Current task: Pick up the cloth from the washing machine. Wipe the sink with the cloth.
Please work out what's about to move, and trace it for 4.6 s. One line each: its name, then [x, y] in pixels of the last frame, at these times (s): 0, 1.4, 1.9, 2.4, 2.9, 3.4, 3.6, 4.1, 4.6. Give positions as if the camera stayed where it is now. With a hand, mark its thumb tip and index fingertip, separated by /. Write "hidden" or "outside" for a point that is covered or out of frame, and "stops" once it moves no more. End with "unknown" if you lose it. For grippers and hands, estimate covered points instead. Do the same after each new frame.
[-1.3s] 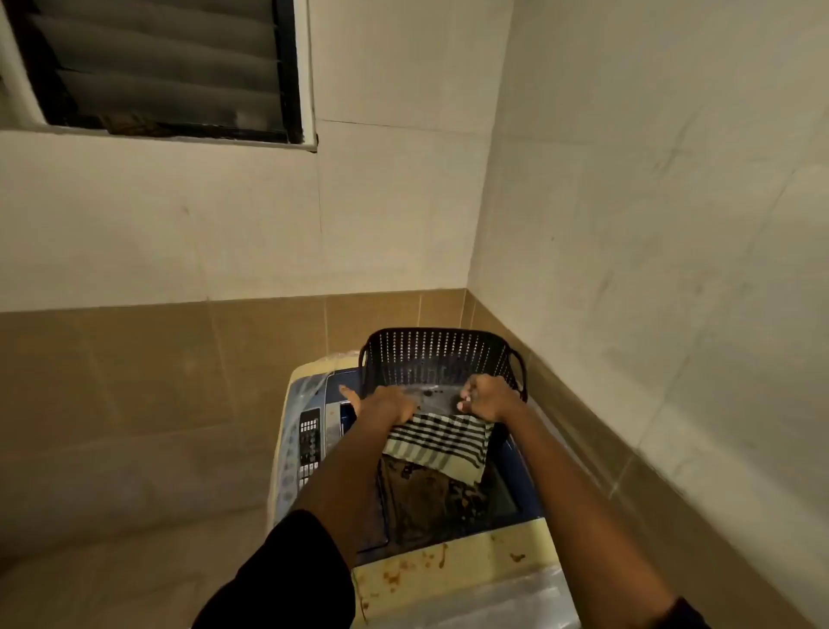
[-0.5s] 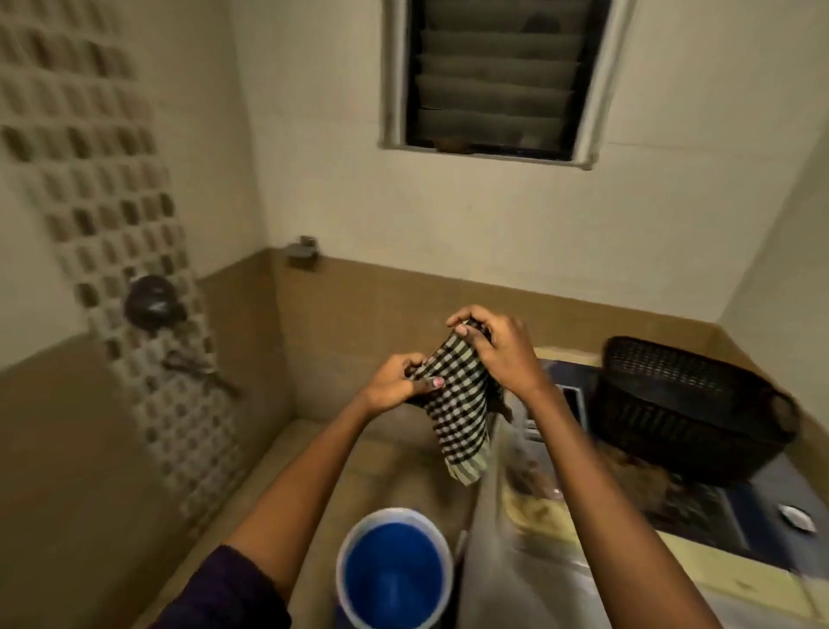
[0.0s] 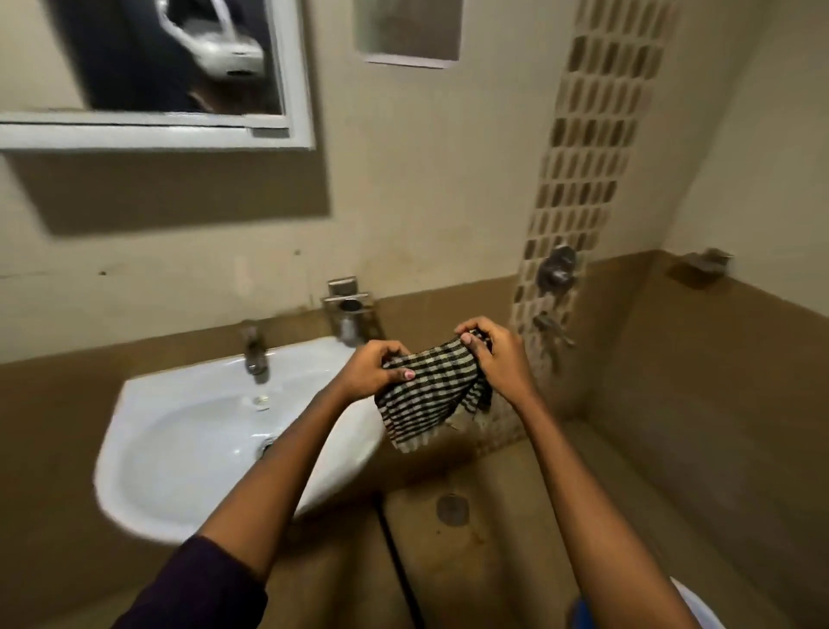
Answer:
black and cream checkered cloth: [434, 392] [344, 361] [309, 356] [212, 395] [125, 438] [176, 511] [278, 493] [290, 483] [280, 423]
left hand: [412, 376]/[409, 369] [287, 355]/[293, 353] [210, 365]/[217, 364] [139, 396]/[148, 396] [90, 420]/[95, 415] [158, 455]/[150, 444] [169, 467]/[165, 457] [185, 469]/[188, 466] [187, 469]/[186, 478]
right hand: [468, 338]/[458, 335] [346, 359]/[367, 347] [295, 368]/[296, 355] [210, 419]/[205, 392] [82, 489]/[88, 457] [147, 515]/[152, 516] [277, 516]/[260, 490] [291, 485]/[279, 489] [309, 426]/[290, 431]

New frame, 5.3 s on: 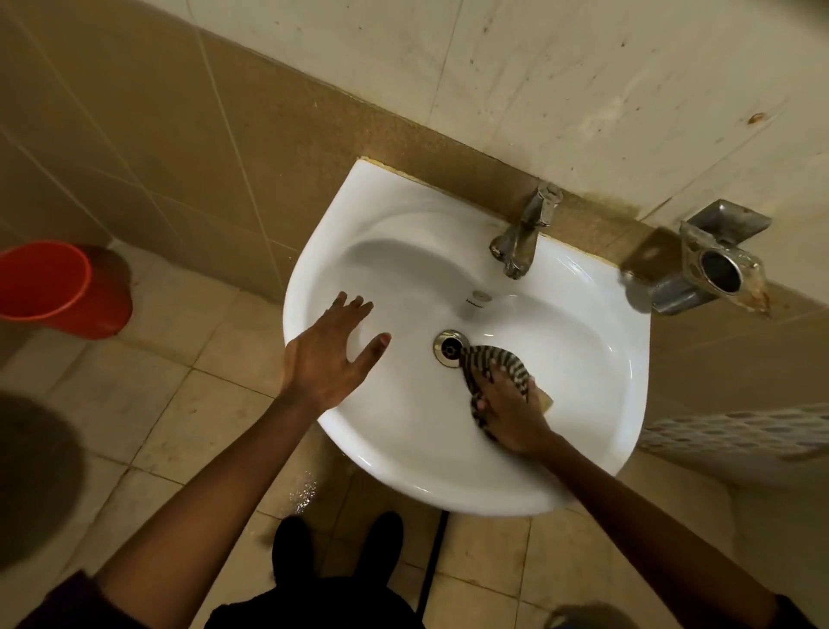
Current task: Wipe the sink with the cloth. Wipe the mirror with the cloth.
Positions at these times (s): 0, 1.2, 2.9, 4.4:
black and cream checkered cloth: [500, 377] [389, 381] hidden hidden
left hand: [384, 330]/[370, 296] [380, 324]/[343, 261] unknown
right hand: [486, 401]/[481, 367] [378, 422]/[373, 387] unknown

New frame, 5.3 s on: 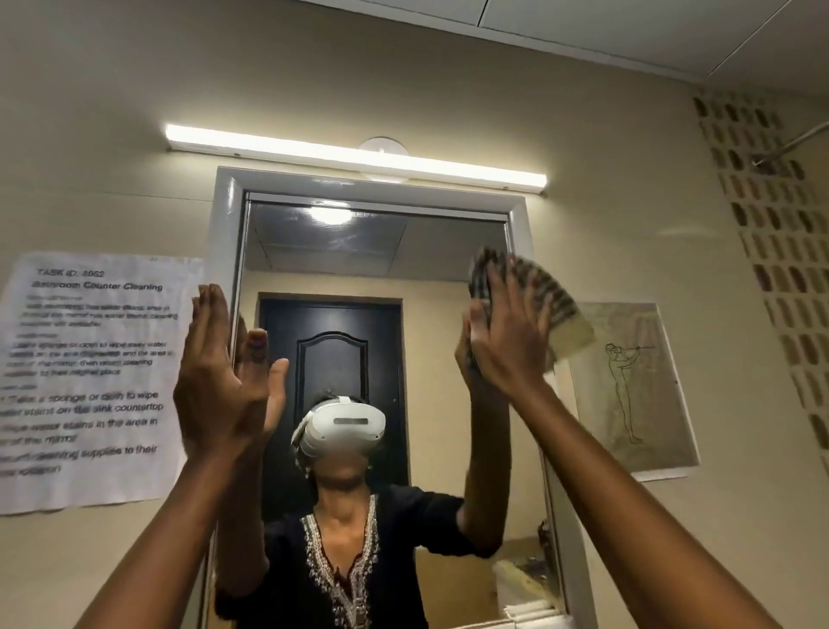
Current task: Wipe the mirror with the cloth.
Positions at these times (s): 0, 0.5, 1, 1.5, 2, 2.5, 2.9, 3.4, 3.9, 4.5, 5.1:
black and cream checkered cloth: [534, 301] [248, 260] [251, 495] [377, 292] [509, 273] [510, 447] [238, 583] [459, 576] [508, 349] [513, 593] outside
left hand: [263, 328]/[214, 283] [220, 324]/[177, 284] [137, 291]/[139, 244] [284, 352]/[245, 291] [297, 369]/[256, 308] [289, 366]/[255, 307] [274, 353]/[256, 308] [286, 361]/[260, 310] [281, 365]/[256, 313] [284, 360]/[256, 309] [281, 361]/[260, 316]
right hand: [474, 300]/[496, 263] [229, 301]/[203, 261] [260, 561]/[207, 529] [331, 334]/[315, 288] [470, 285]/[464, 246] [478, 478]/[455, 425] outside/[187, 609] [379, 564]/[430, 499] [462, 344]/[482, 305] outside/[446, 586] outside

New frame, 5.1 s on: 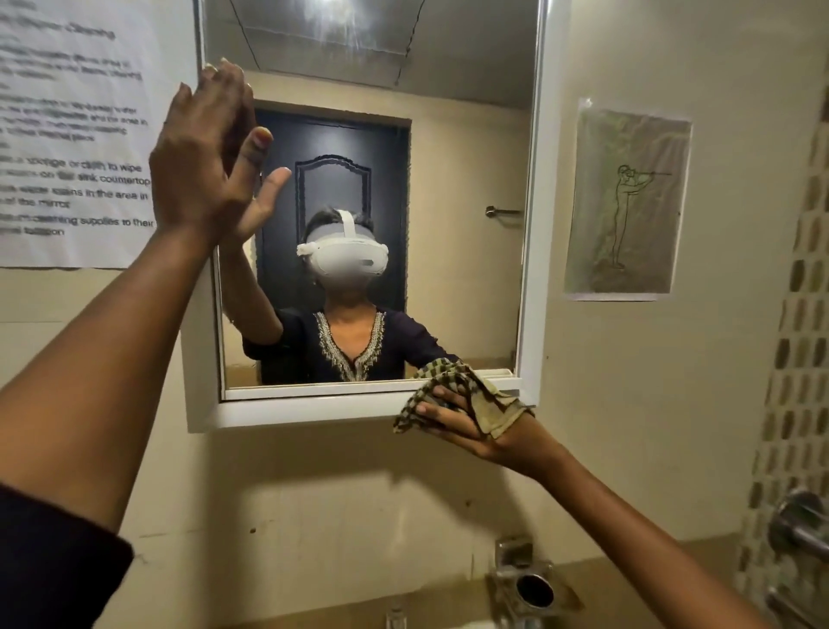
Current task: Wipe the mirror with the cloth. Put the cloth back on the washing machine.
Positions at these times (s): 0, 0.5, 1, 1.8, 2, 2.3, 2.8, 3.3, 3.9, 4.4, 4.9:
black and cream checkered cloth: [462, 399] [525, 427] [502, 549] outside outside outside outside hidden hidden hidden hidden
left hand: [262, 123]/[233, 69] [271, 134]/[239, 79] [464, 574]/[466, 544] outside outside outside outside unknown
right hand: [453, 416]/[424, 405] [527, 459]/[494, 449] [513, 599]/[448, 568] outside outside outside unknown

